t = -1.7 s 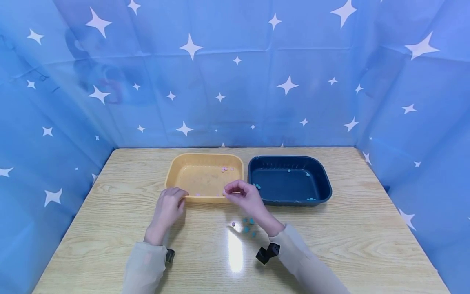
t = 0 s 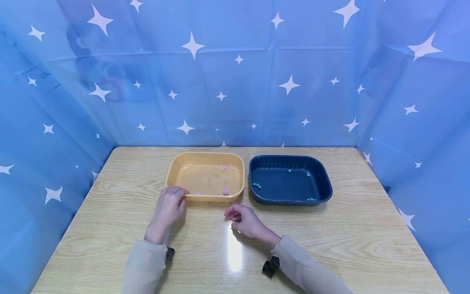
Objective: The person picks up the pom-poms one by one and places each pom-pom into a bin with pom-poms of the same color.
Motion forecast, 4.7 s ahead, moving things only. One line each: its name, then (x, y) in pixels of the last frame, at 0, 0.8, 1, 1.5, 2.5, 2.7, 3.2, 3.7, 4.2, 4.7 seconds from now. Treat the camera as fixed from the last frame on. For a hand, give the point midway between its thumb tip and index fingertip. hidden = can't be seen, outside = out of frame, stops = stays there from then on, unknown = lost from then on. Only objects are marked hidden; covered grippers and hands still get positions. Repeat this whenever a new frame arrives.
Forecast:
right hand: (235, 221) (237, 220) (237, 219) (234, 210) (228, 182) (227, 177) (223, 170) (222, 164) (224, 163) (232, 163)

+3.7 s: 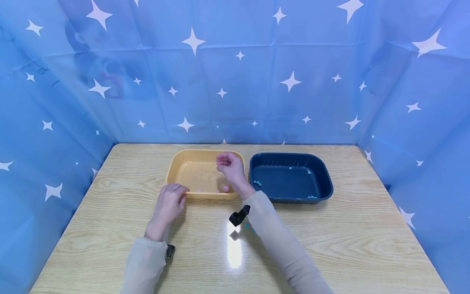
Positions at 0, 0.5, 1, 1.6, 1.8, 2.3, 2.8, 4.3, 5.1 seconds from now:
left hand: (191, 194) (192, 194) (192, 194) (196, 193) (201, 193) (224, 202) (251, 217) (259, 228) (257, 233)
right hand: (223, 162) (224, 160) (233, 161) (254, 170) (263, 175) (281, 183) (297, 188) (311, 198) (317, 199)

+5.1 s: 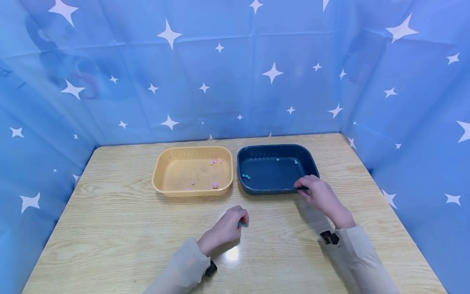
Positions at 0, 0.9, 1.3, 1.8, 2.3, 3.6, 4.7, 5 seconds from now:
large teal pom-pom: (240, 224) (253, 189) (260, 177) (265, 167) (270, 159) hidden (263, 187) (263, 187)
left hand: (247, 226) (261, 188) (267, 175) (273, 165) (277, 157) (277, 156) (252, 194) (253, 204)

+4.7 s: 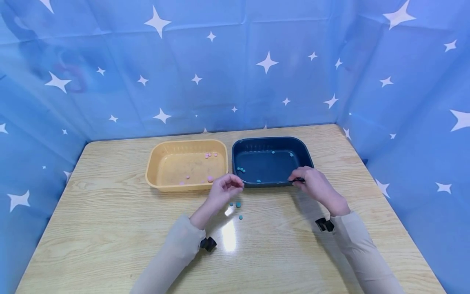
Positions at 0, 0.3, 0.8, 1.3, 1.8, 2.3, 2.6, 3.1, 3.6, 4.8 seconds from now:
large teal pom-pom: (238, 205) (238, 205) (238, 205) (239, 204) (239, 204) (239, 204) (238, 204) (239, 202) (250, 199) (270, 155)
left hand: (247, 188) (248, 198) (249, 201) (249, 202) (248, 205) (248, 204) (247, 203) (248, 202) (258, 198) (278, 153)

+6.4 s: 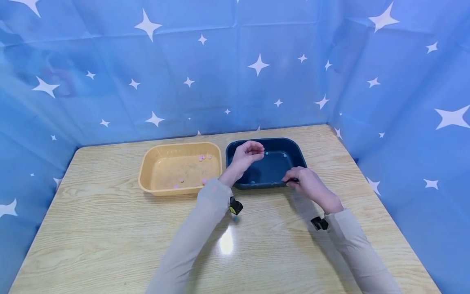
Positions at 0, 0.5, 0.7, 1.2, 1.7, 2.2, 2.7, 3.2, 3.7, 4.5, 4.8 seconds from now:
large teal pom-pom: (272, 166) (278, 180) stops
left hand: (269, 151) (262, 162) (258, 172) (248, 189) (242, 201) (236, 201) (234, 203) (233, 205) (233, 205) (247, 189) (252, 175)

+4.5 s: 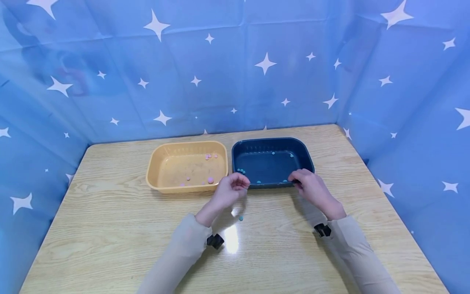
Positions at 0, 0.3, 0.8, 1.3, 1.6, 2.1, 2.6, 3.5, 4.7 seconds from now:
left hand: (253, 189) (257, 174) (262, 161) (266, 155) (269, 148) (272, 142) (275, 140) (269, 146) (255, 175)

